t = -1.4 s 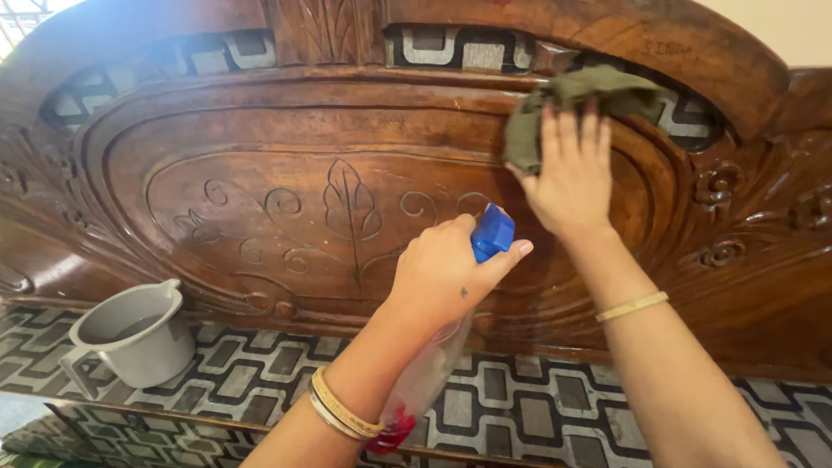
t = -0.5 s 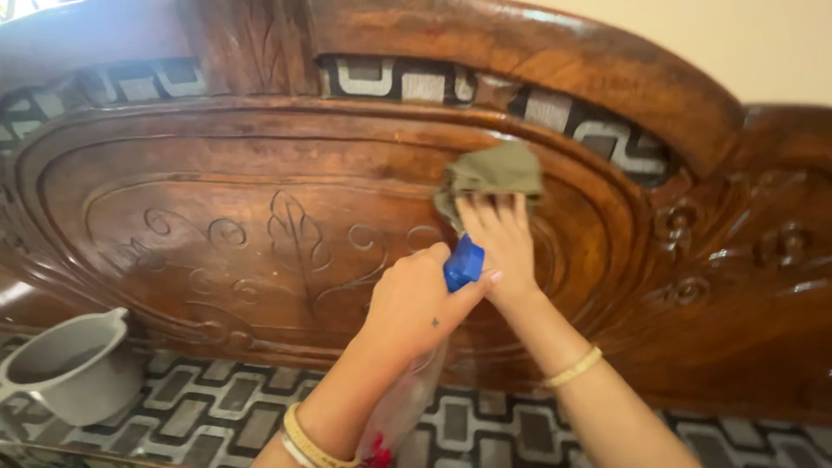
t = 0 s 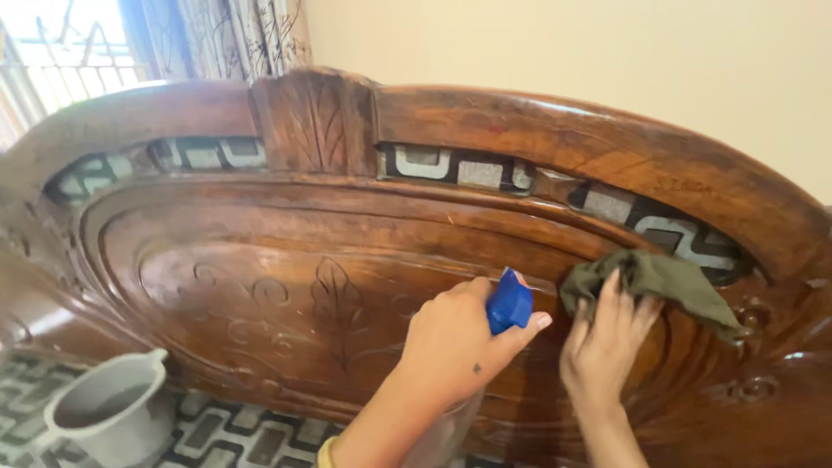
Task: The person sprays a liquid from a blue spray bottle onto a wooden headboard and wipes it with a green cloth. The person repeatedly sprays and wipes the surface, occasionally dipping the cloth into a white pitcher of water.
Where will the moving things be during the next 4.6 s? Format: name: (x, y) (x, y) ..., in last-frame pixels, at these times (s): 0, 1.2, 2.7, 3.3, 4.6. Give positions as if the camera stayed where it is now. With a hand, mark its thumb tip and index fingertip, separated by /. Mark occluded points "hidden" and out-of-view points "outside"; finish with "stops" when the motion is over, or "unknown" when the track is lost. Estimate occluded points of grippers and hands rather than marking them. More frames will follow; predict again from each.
olive green cloth: (646, 286) (463, 245) (544, 251) (523, 266) (570, 273)
clear spray bottle with blue nozzle: (465, 396) (354, 338) (256, 313) (331, 317) (256, 323)
left hand: (545, 320)/(492, 314) (434, 271)/(394, 274) (331, 241)/(304, 250) (407, 242)/(373, 247) (340, 259)/(316, 264)
right hand: (582, 302)/(616, 269) (424, 271)/(439, 242) (497, 256)/(530, 237) (469, 274)/(500, 257) (531, 247)/(578, 276)

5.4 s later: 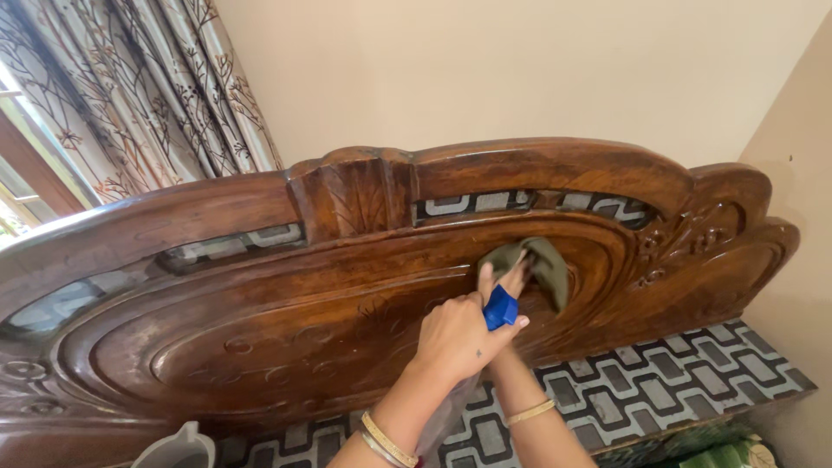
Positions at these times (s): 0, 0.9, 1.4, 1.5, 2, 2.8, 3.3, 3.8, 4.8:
olive green cloth: (528, 268) (511, 259) (512, 224) (492, 213) (537, 253) (492, 232) (416, 262) (466, 259) (391, 293)
clear spray bottle with blue nozzle: (458, 387) (476, 348) (493, 330) (496, 327) (438, 366) (307, 376) (342, 372) (331, 378) hidden
left hand: (526, 321)/(479, 315) (536, 280)/(481, 285) (557, 263)/(496, 270) (557, 254)/(496, 245) (499, 289)/(448, 294) (391, 300)/(353, 304) (416, 300)/(378, 304) (364, 330)/(348, 323) (364, 387)/(356, 335)
right hand: (484, 272)/(520, 260) (487, 286)/(491, 259) (479, 258)/(492, 237) (473, 254)/(475, 224) (484, 264)/(524, 249) (456, 259)/(481, 223) (382, 294)/(402, 273) (422, 279)/(458, 267) (368, 331)/(382, 300)

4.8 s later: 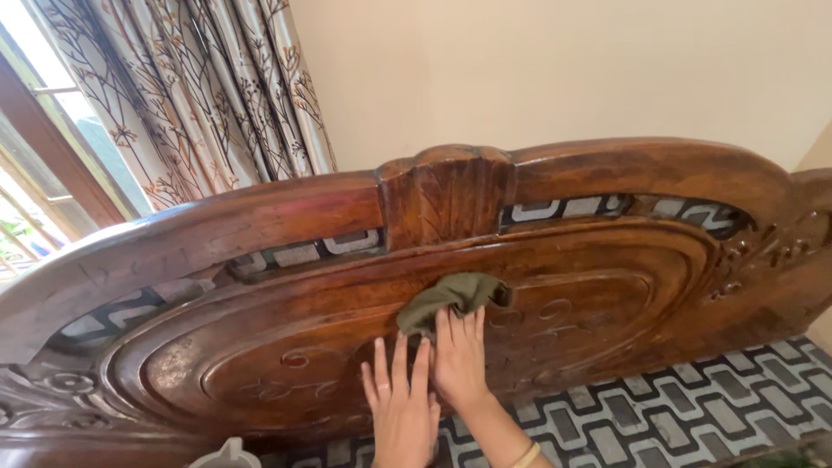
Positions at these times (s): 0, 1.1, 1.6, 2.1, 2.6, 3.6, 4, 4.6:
olive green cloth: (452, 299) (473, 265) (456, 283) (567, 222) (582, 273) (613, 309) (495, 297) (611, 303)
left hand: (428, 402)/(422, 345) outside/(428, 416) (476, 357)/(448, 294) (552, 311)/(542, 248) (567, 355)/(559, 286) (571, 379)/(585, 314) (500, 401)/(472, 322) (573, 380)/(581, 316)
right hand: (428, 340)/(444, 307) (452, 299)/(467, 267) (433, 314)/(433, 280) (555, 259)/(557, 232) (557, 314)/(572, 284) (569, 340)/(597, 315) (462, 339)/(481, 311) (580, 328)/(604, 307)

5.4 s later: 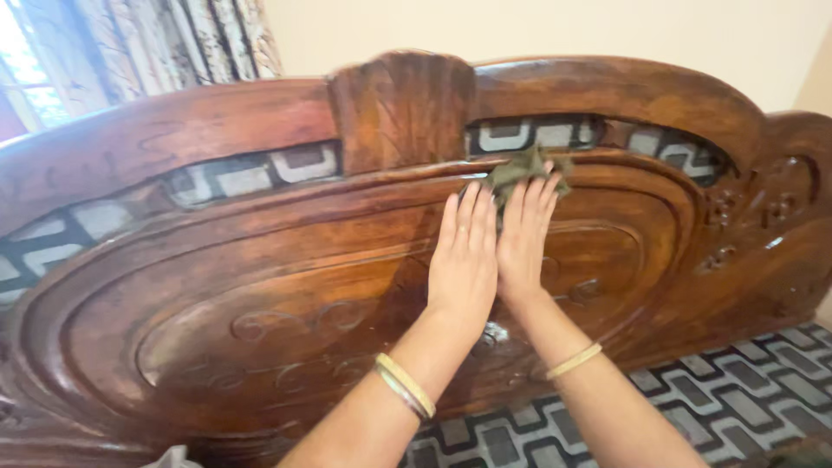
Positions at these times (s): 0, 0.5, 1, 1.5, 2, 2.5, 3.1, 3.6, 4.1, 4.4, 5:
olive green cloth: (523, 175) (439, 169) (447, 83) (512, 197) (641, 192) (501, 300) (618, 169) (698, 226) (594, 324) (576, 283) (648, 268)
left hand: (483, 256)/(487, 201) (427, 284)/(404, 202) (450, 245)/(409, 128) (527, 314)/(496, 226) (600, 258)/(622, 202) (485, 368)/(480, 317) (583, 275)/(590, 195) (661, 277)/(708, 246) (572, 365)/(602, 336) (538, 331)/(553, 287) (608, 314)/(635, 281)
right hand: (495, 210)/(525, 175) (416, 217)/(420, 168) (414, 136)/(429, 81) (497, 242)/(506, 202) (604, 216)/(640, 190) (472, 329)/(486, 294) (590, 203)/(612, 166) (652, 240)/(669, 216) (557, 328)/(578, 313) (533, 298)/(565, 272) (598, 285)/(623, 260)

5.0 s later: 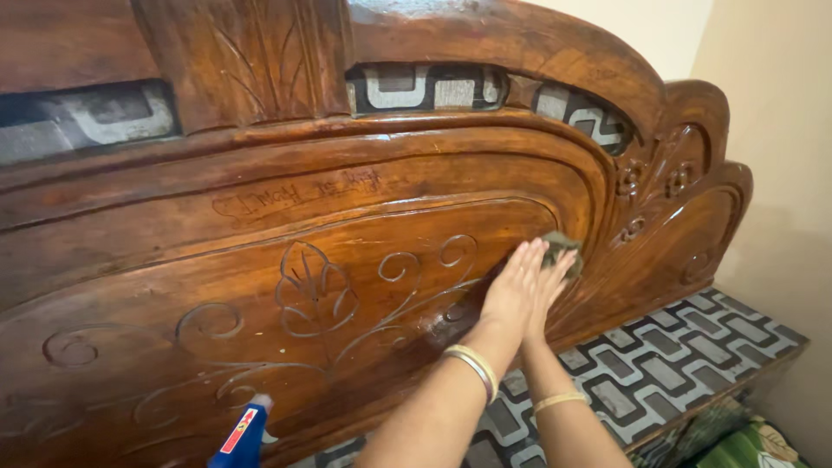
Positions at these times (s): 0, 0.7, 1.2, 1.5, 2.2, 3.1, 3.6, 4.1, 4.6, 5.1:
olive green cloth: (560, 252) (435, 250) (427, 240) (420, 298) (456, 181) (484, 347) (552, 295) (581, 291) (504, 345) (452, 342)
left hand: (524, 303)/(548, 266) (399, 330)/(397, 273) (393, 320)/(395, 260) (387, 364)/(384, 316) (428, 290)/(421, 212) (431, 384)/(459, 352) (493, 347)/(519, 317) (535, 321)/(563, 294) (468, 382)/(502, 356) (399, 388)/(437, 353)
right hand: (515, 274)/(538, 246) (395, 281)/(426, 240) (383, 272)/(407, 232) (386, 353)/(397, 300) (424, 226)/(436, 176) (457, 363)/(474, 344) (529, 311)/(542, 294) (565, 297)/(572, 286) (493, 345)/(503, 337) (435, 342)/(429, 331)

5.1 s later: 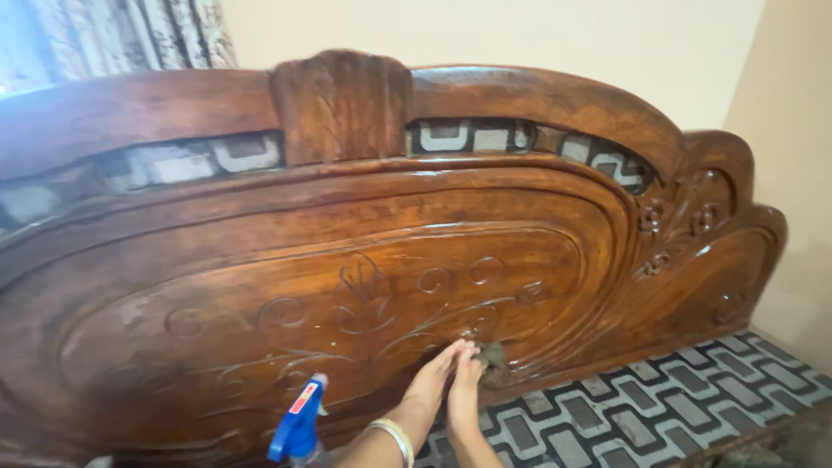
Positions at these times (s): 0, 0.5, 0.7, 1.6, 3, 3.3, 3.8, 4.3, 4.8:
olive green cloth: (485, 356) (459, 215) (407, 216) (350, 159) (302, 180) (232, 199) (249, 162) (157, 184) (204, 171)
left hand: (436, 393)/(472, 365) (400, 253)/(421, 194) (354, 269)/(363, 210) (356, 265)/(339, 178) (291, 248)/(221, 171) (222, 239)/(128, 197) (292, 256)/(234, 186) (197, 276)/(146, 214) (209, 237)/(195, 183)
right hand: (470, 354)/(464, 346) (426, 234)/(446, 202) (381, 247)/(382, 204) (360, 219)/(350, 159) (352, 211)/(318, 153) (278, 233)/(238, 182) (274, 171)/(258, 153) (182, 201)/(156, 172) (230, 206)/(216, 162)

